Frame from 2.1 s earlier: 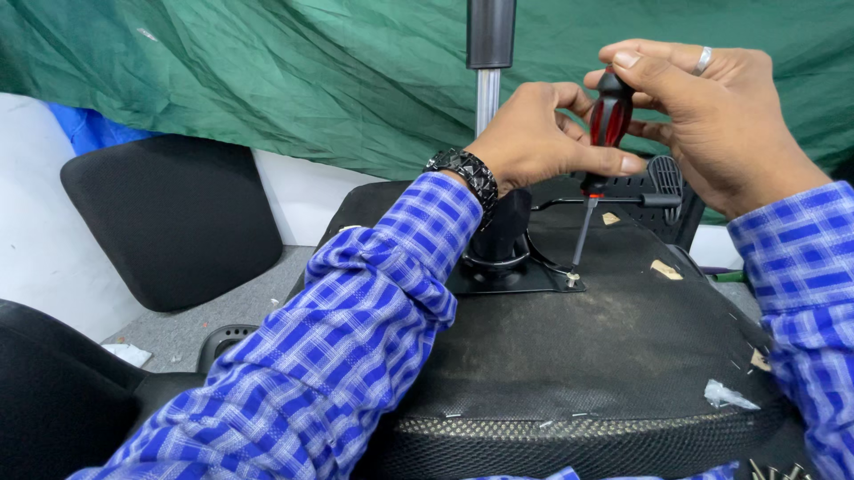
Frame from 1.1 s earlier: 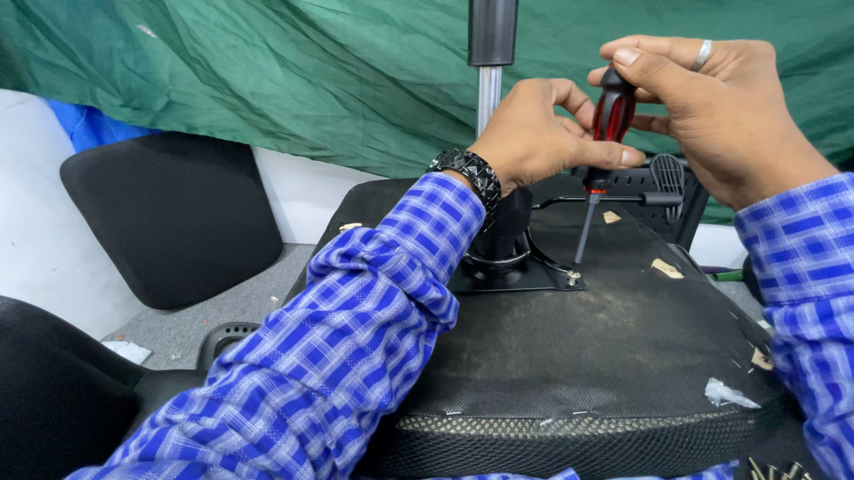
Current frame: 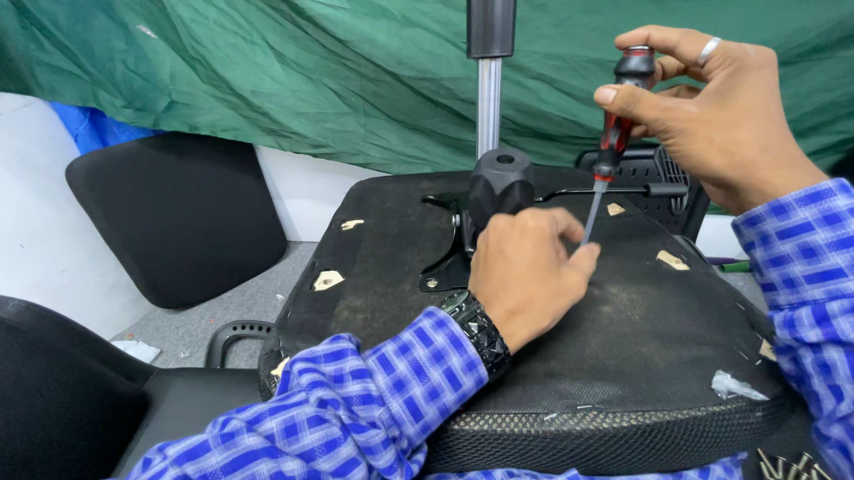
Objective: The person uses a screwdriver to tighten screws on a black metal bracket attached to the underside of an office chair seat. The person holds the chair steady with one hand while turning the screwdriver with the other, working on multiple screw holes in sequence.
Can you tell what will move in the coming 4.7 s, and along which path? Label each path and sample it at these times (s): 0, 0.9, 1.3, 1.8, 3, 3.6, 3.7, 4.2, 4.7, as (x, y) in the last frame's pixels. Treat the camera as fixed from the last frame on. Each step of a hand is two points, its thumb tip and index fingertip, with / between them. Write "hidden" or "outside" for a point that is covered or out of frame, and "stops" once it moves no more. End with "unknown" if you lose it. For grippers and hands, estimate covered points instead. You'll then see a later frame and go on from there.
red and black screwdriver: (610, 152) (605, 157) (603, 154) (619, 152) (621, 157) (614, 157) (615, 157) (626, 158) (628, 159)
left hand: (591, 253)/(574, 246) (590, 281)/(569, 281) stops
right hand: (611, 102)/(623, 55) (612, 74)/(627, 30) (582, 115)/(632, 39) (603, 102)/(656, 52) (654, 93)/(673, 48) (622, 97)/(656, 39) (641, 100)/(659, 53) (639, 94)/(690, 44) (632, 98)/(683, 53)

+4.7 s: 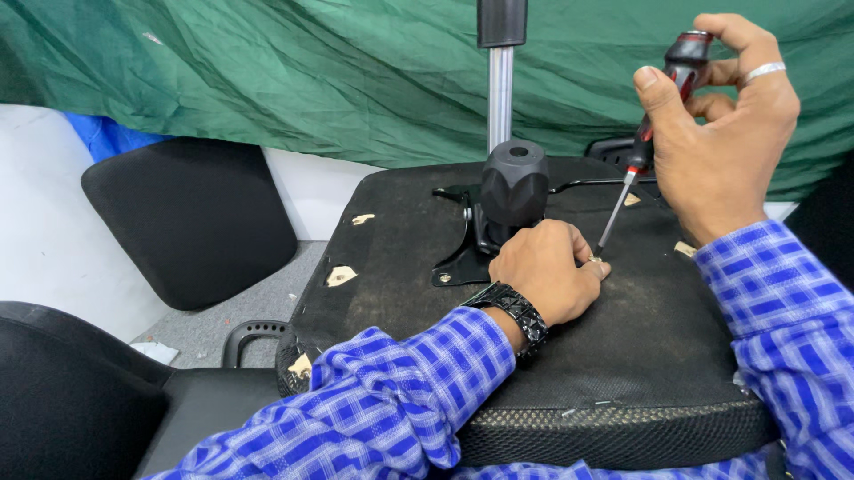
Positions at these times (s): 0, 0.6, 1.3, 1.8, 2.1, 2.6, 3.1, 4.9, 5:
red and black screwdriver: (645, 145) (650, 141) (707, 143) (707, 173) (708, 137) (683, 93) (680, 107) hidden hidden
small silver screw: (595, 260) (596, 258) (588, 245) (592, 242) (596, 245) (598, 246) (605, 234) hidden hidden
left hand: (603, 271)/(582, 271) (602, 268)/(581, 266) (596, 253)/(579, 262) (602, 251)/(584, 256) (606, 255)/(586, 259) (609, 256)/(588, 258) (616, 244)/(596, 250) (609, 256)/(600, 255) (609, 255)/(600, 254)
right hand: (648, 82)/(701, 33) (688, 64)/(718, 24) (789, 90)/(821, 96) (779, 145)/(766, 157) (770, 143)/(746, 159) (733, 111)/(692, 126) (715, 93)/(691, 116) (809, 347)/(835, 347) (808, 353)/(830, 354)

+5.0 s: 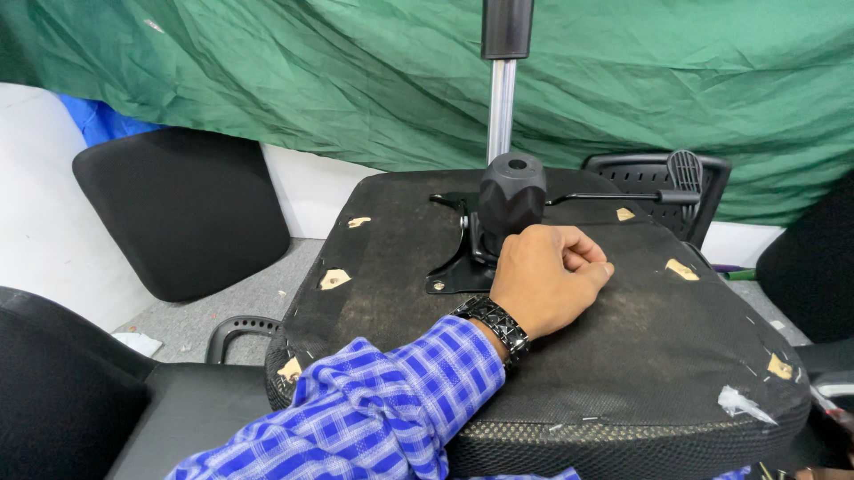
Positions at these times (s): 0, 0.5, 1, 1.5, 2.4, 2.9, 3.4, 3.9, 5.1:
red and black screwdriver: hidden (825, 372) (753, 312) (650, 226) (639, 206) (622, 208) (614, 206) (611, 206) (625, 211)
clear plastic bag: hidden hidden hidden hidden (823, 232) (626, 174) (628, 153) (624, 144) (637, 174)
left hand: (605, 267)/(596, 266) (606, 270)/(598, 268) (649, 291)/(636, 279) (687, 299)/(666, 291) (644, 234)/(607, 276) (631, 212)/(610, 270) (620, 204)/(606, 260) (625, 209)/(597, 250) (635, 231)/(595, 241)
right hand: (793, 371)/(815, 373) (793, 376)/(804, 382) (820, 272)/(809, 284) (687, 246)/(671, 262) (752, 195)/(742, 208) (714, 129)/(672, 137) (744, 99)/(673, 92) (708, 99)/(660, 97) (695, 136)/(733, 109)

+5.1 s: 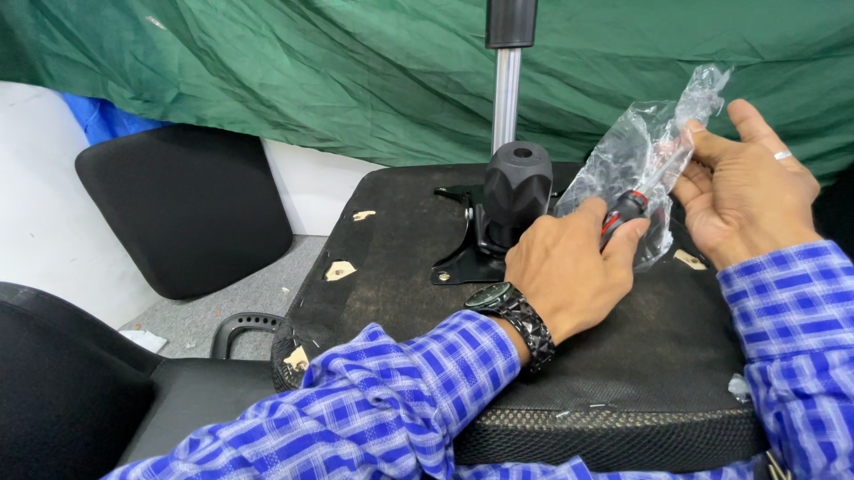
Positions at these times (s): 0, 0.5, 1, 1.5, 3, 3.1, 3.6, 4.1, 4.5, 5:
red and black screwdriver: (628, 207) (625, 195) (623, 176) (637, 175) (620, 195) (621, 196) (632, 189) (627, 189) (605, 171) (592, 170)
clear plastic bag: (640, 171) (696, 161) (677, 133) (664, 90) (635, 166) (636, 173) (776, 163) (766, 231) hidden hidden
left hand: (639, 227)/(598, 238) (632, 220)/(586, 226) (636, 197)/(589, 210) (646, 204)/(604, 185) (591, 232)/(597, 191) (593, 228)/(602, 186) (592, 219)/(616, 170) (610, 221)/(606, 175) (611, 197)/(573, 216) (573, 184)/(557, 222)
right hand: (699, 132)/(738, 105) (762, 133)/(754, 128) (740, 91)/(716, 87) (741, 79)/(723, 65) (676, 149)/(717, 129) (681, 146)/(731, 120) (806, 168)/(806, 154) (807, 214)/(800, 209) (711, 147)/(696, 154) (623, 125)/(593, 133)

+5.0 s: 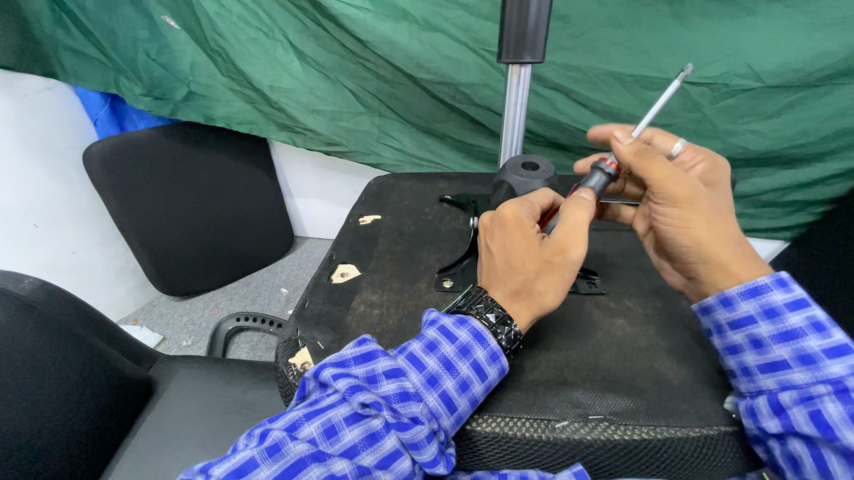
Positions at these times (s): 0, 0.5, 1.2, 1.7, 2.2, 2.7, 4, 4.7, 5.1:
red and black screwdriver: (600, 175) (645, 228) (581, 152) (528, 226) (523, 145) (493, 171) (478, 172) (476, 171) (469, 180)
small silver screw: (447, 284) (447, 284) (447, 284) (447, 284) (447, 284) (447, 284) (473, 280) stops
left hand: (581, 188)/(565, 226) (442, 145)/(454, 169) (429, 171)/(421, 156) (474, 177)/(445, 230) (443, 156)/(482, 184) (474, 174)/(494, 187) (474, 180)/(478, 181) (468, 181)/(478, 180) (454, 181)/(481, 185)
right hand: (633, 130)/(602, 138) (612, 190)/(613, 204) (573, 171)/(553, 125) (525, 253)/(489, 216) (549, 68)/(550, 57) (492, 96)/(500, 94) (471, 104)/(491, 76) (470, 104)/(491, 79) (451, 112)/(482, 82)

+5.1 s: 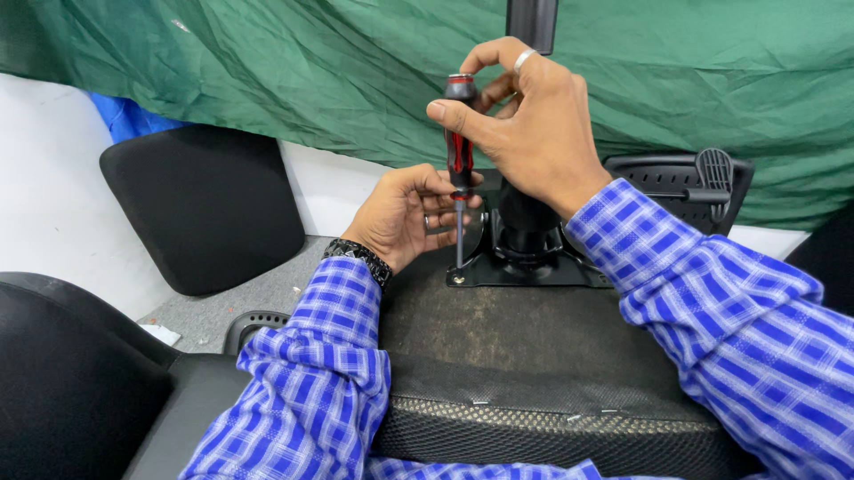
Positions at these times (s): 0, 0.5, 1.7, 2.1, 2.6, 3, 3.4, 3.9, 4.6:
left hand: (446, 179)/(474, 182) (462, 179)/(482, 177) (489, 193)/(484, 195) (481, 191)/(475, 179) (479, 188)/(473, 184) (480, 192)/(463, 184) (482, 195)/(463, 189) (482, 199)/(461, 188) (475, 234)/(473, 239)
right hand: (439, 110)/(470, 79) (436, 117)/(454, 78) (450, 117)/(449, 82) (454, 114)/(446, 77) (460, 113)/(449, 74) (458, 112)/(446, 77) (449, 117)/(445, 84) (464, 94)/(451, 81) (471, 87)/(458, 83)

